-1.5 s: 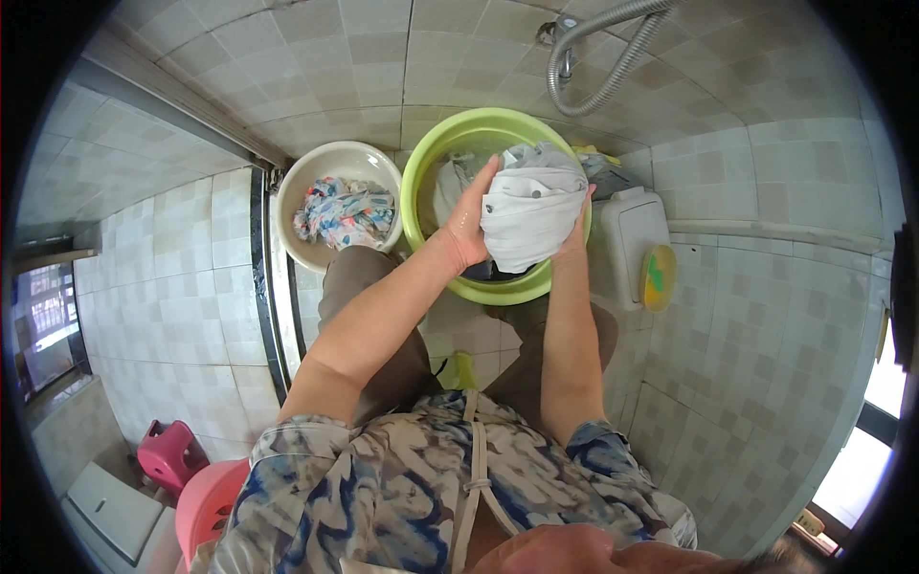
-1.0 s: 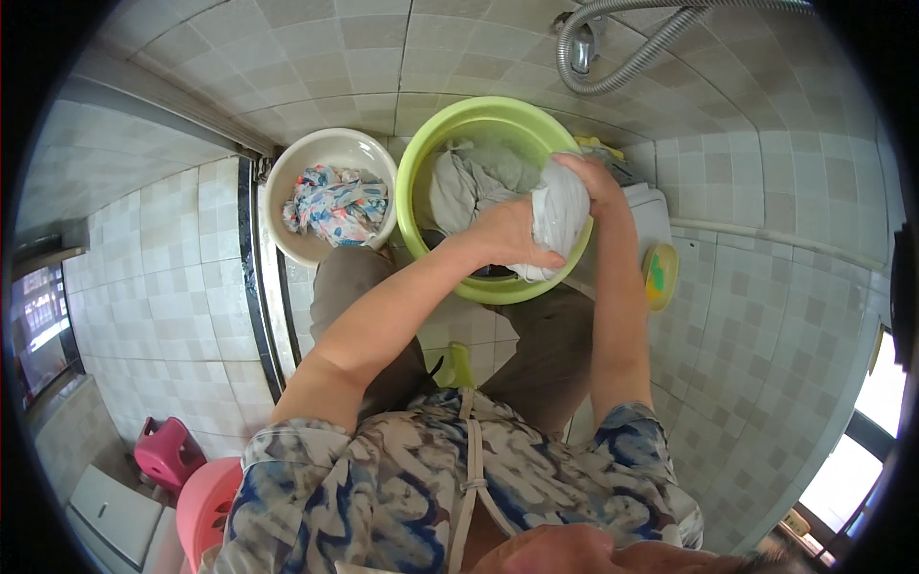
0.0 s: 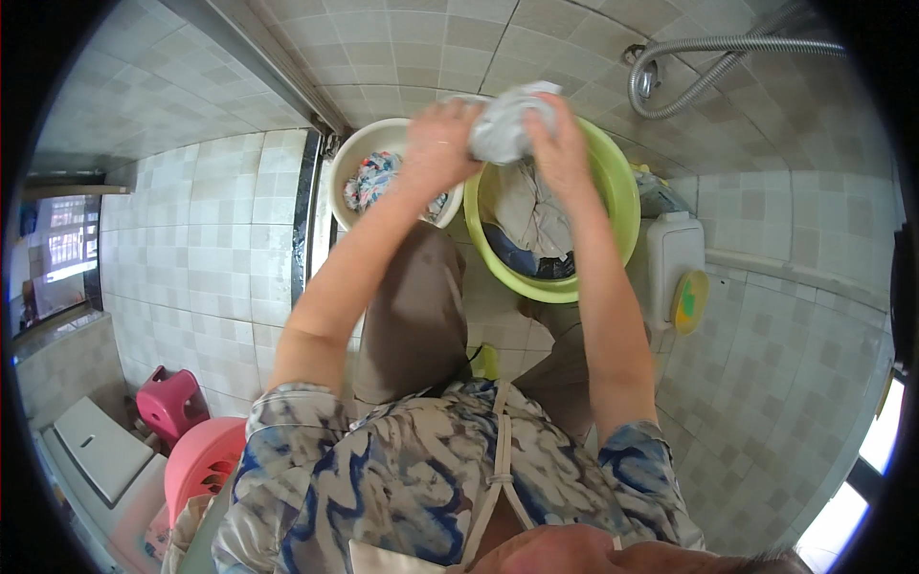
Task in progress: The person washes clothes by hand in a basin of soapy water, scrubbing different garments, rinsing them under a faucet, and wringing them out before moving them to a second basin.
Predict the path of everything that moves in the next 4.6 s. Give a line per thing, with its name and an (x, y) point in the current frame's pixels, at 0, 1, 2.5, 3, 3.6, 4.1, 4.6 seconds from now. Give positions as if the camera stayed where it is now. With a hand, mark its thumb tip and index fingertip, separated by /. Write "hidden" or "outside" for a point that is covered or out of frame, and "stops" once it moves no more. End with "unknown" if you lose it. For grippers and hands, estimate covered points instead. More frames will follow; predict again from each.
light grey buttoned garment: (508, 123) (401, 159) stops
taupe grey garment: (528, 210) (552, 200) (571, 183) (563, 182) (553, 184) (570, 189) (590, 183)
left hand: (475, 161)/(480, 109) (547, 184)/(543, 170) (558, 164)/(563, 168) (523, 144)/(517, 148) (538, 222)/(527, 203) (546, 175)/(545, 168) (558, 131)/(571, 134)
right hand: (521, 120)/(533, 101) (546, 208)/(555, 185) (594, 178)/(592, 187) (573, 238)/(575, 232) (587, 188)/(589, 181) (593, 191)/(598, 175) (560, 210)/(561, 203)

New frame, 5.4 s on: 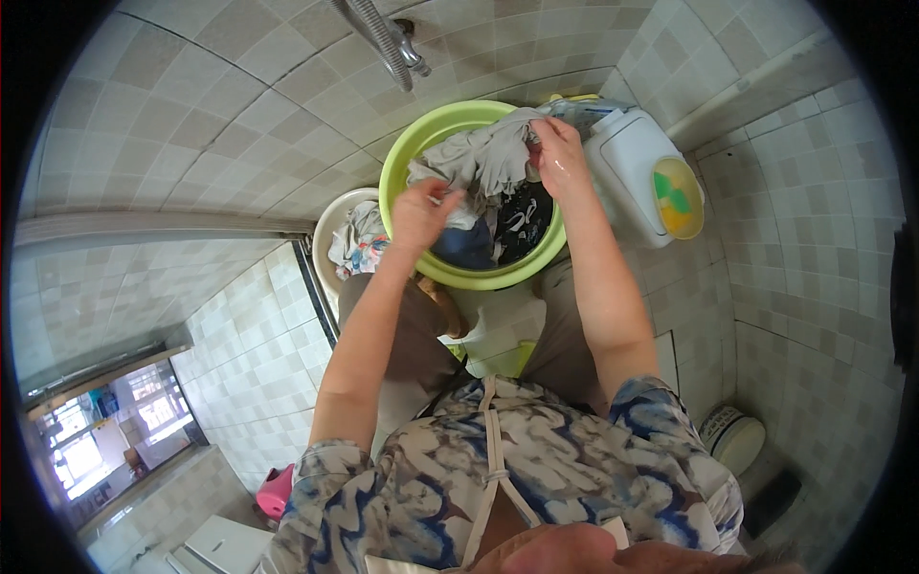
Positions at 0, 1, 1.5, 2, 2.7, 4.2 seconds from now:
taupe grey garment: (481, 158) (429, 171) (459, 168) (456, 185) (449, 176) (478, 180)
left hand: (456, 195)/(434, 182) (365, 102)/(393, 100) (411, 161)/(396, 155) (402, 166)/(408, 171) (386, 128)/(397, 128) (453, 190)/(451, 184)
right hand: (531, 119)/(521, 121) (476, 186)/(479, 178) (574, 102)/(559, 99) (517, 149)/(526, 143) (518, 124)/(514, 128) (518, 130)/(511, 141)

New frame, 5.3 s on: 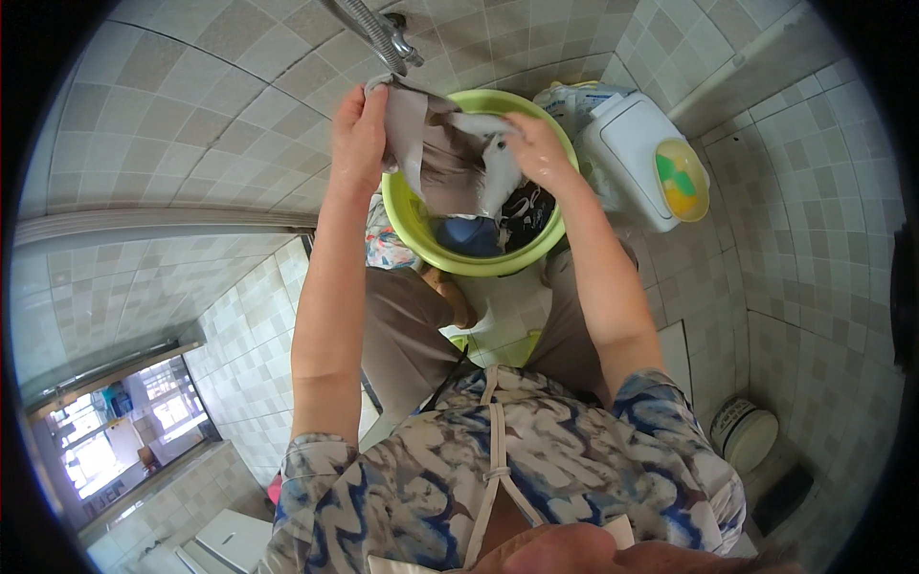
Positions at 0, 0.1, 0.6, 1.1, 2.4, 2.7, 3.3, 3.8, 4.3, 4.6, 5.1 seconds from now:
taupe grey garment: (448, 151) (454, 147) (468, 147) (462, 149) (492, 132) (463, 154) (492, 152) (496, 146) (519, 100) (487, 151) (485, 132)
left hand: (381, 91)/(390, 96) (388, 113)/(386, 113) (395, 116)/(411, 118) (389, 131)/(383, 133) (437, 160)/(436, 146) (445, 172)/(443, 164) (487, 202)/(479, 201) (477, 191)/(473, 191) (495, 165)/(464, 122) (463, 167)/(447, 157) (495, 164)/(447, 128)
right hand: (505, 143)/(499, 130) (527, 119)/(515, 100) (507, 123)/(498, 100) (529, 104)/(517, 78) (517, 123)/(510, 106) (485, 166)/(475, 143) (517, 186)/(511, 177) (533, 132)/(530, 117) (522, 60)/(514, 35) (518, 153)/(509, 111) (524, 126)/(538, 98)

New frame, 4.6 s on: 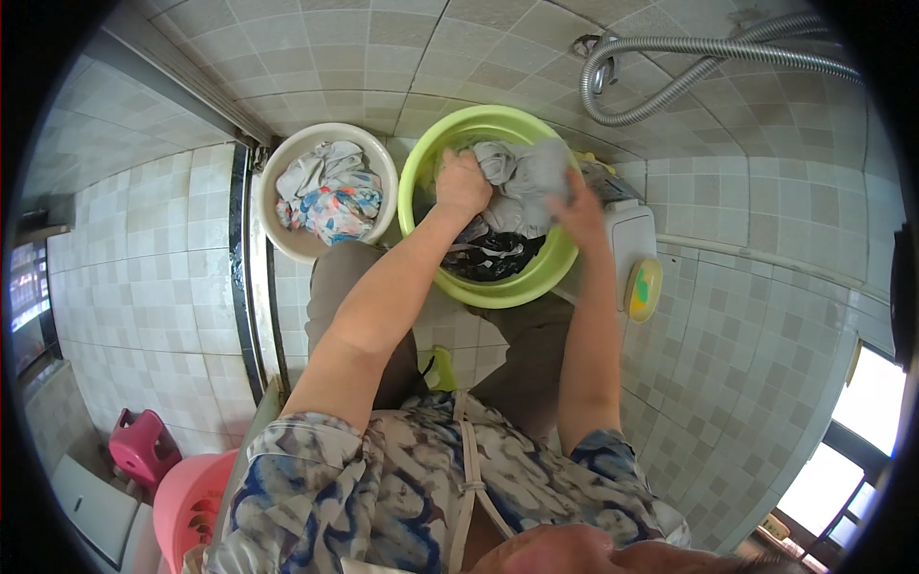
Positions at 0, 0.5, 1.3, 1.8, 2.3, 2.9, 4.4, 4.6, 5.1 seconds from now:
taupe grey garment: (520, 184) (548, 178) (549, 201) (563, 203) (530, 219) (361, 158) (324, 189) stops
white garment: (452, 181) (452, 181) (452, 181) (452, 181) (452, 181) (452, 181) (470, 162) (458, 169) (506, 187)
left hand: (488, 184)/(475, 163) (565, 226)/(544, 165) (514, 169)/(535, 171) (578, 226)/(552, 183) (534, 242)/(515, 207) (342, 193)/(330, 139) (493, 195)/(479, 193) (491, 202)/(477, 201) (475, 155)/(469, 174)
right hand: (553, 208)/(567, 168) (576, 192)/(596, 175) (599, 205)/(568, 190) (585, 158)/(570, 154) (524, 178)/(538, 180) (415, 147)/(418, 121) (481, 175)/(484, 155) (465, 179)/(467, 166) (531, 167)/(523, 170)

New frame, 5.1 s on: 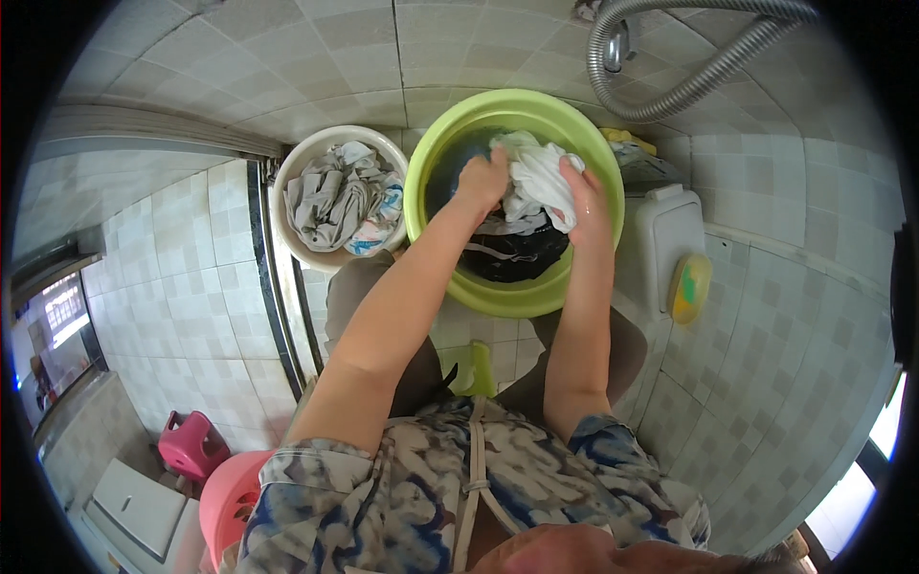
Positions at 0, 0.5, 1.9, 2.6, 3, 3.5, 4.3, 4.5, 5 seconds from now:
white garment: (538, 179) (531, 186) (537, 157) (499, 166) (523, 160) (544, 163) (527, 183) (567, 183) (561, 173)
left hand: (499, 148)/(496, 168) (518, 156)/(519, 160) (494, 141)/(503, 134) (511, 133)/(534, 132) (485, 113)/(491, 115) (492, 101)/(490, 108) (548, 127)/(530, 126) (558, 139)/(534, 121) (535, 130)/(523, 128)
right hand: (562, 161)/(554, 162) (565, 178)/(584, 175) (590, 189)/(602, 162) (537, 193)/(532, 173) (644, 166)/(637, 158) (692, 193)/(688, 182) (634, 179)/(621, 165) (728, 192)/(712, 171) (683, 186)/(684, 170)

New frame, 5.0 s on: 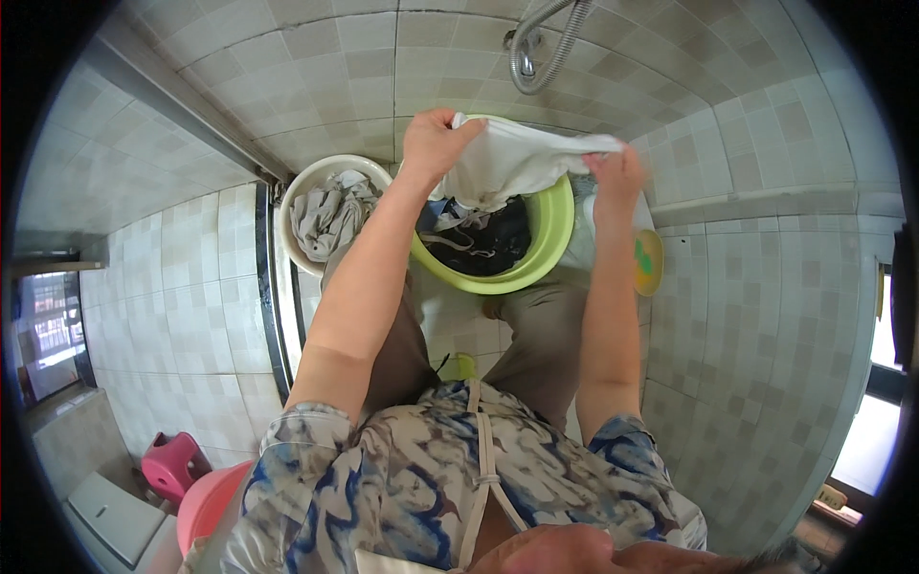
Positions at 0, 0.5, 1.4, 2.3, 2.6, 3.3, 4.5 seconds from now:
white garment: (505, 162) (522, 182) (511, 178) (492, 172) (473, 169) (505, 182) (533, 170)
left hand: (478, 125)/(470, 127) (509, 185)/(499, 190) (461, 135)/(461, 140) (467, 180)/(465, 168) (476, 203)/(470, 193) (489, 210)/(476, 204) (530, 168)/(488, 148)
right hand: (600, 151)/(601, 143) (546, 183)/(537, 174) (568, 161)/(570, 170) (530, 182)/(540, 162) (478, 205)/(481, 171) (514, 178)/(515, 178) (567, 166)/(569, 156)

